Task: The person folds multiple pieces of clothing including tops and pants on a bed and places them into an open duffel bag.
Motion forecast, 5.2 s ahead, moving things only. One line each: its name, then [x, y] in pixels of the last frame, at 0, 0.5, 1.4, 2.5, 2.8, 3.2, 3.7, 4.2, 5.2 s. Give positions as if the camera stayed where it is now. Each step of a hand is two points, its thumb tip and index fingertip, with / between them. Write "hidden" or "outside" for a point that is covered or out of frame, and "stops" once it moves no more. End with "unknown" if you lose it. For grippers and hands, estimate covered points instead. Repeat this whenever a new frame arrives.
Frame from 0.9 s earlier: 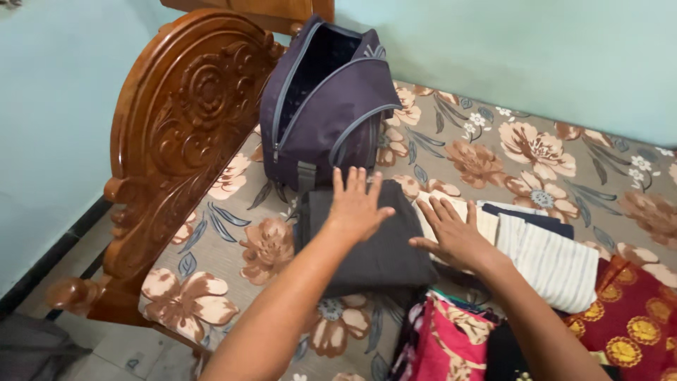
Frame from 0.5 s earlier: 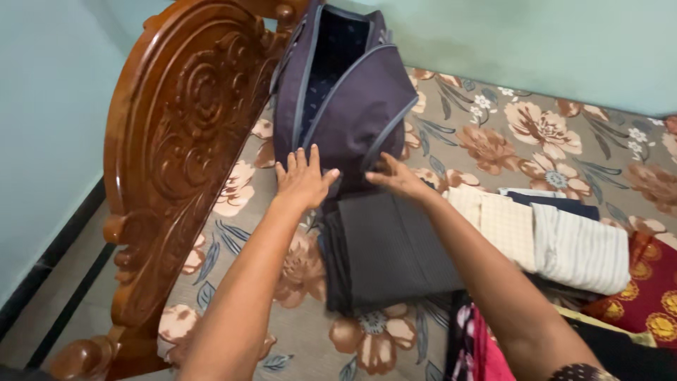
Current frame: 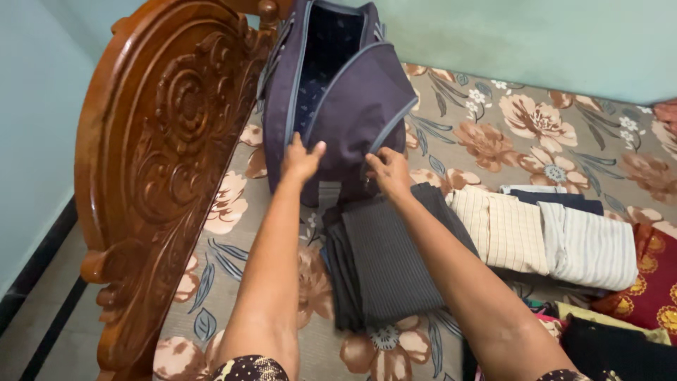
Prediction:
purple duffel bag: [336, 104] [299, 132] [281, 208] [258, 226] stops
dark pinstriped pants: [404, 254] [404, 254] [404, 254] [404, 254] [417, 235] [420, 236] [447, 222] [559, 280] [276, 278]
left hand: [325, 144]/[300, 133] [346, 210]/[318, 117] outside [407, 313]/[377, 291] [390, 286]/[371, 293] [390, 262]/[385, 266] [425, 213]/[426, 212] [572, 286]/[572, 286] [215, 353]/[227, 340]
right hand: [366, 154]/[368, 159] [281, 236]/[275, 209] [273, 316]/[312, 276] [473, 253]/[499, 250] [472, 253]/[475, 253] [464, 251]/[471, 247] [518, 256]/[499, 275] [592, 283]/[555, 284] [298, 209]/[286, 200]

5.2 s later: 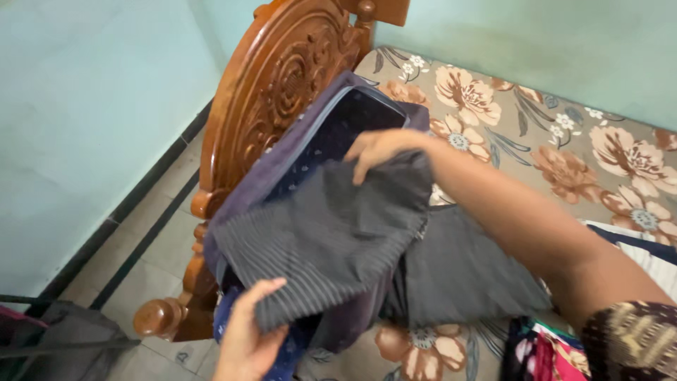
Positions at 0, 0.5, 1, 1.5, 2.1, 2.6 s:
dark pinstriped pants: [328, 238] [340, 169] [337, 178] stops
plain gray pants: [471, 267] [471, 267] [471, 267] [471, 267] [500, 279] [621, 257]
left hand: [274, 282]/[283, 276] [308, 213]/[309, 213] [331, 208]/[322, 199] [434, 306]/[404, 288] [443, 293]/[428, 296] [529, 250]/[509, 234]
right hand: [360, 182]/[349, 173] [356, 128]/[342, 103] [469, 145]/[468, 122] [522, 278]/[558, 267] [546, 311]/[530, 299] outside/[660, 229]

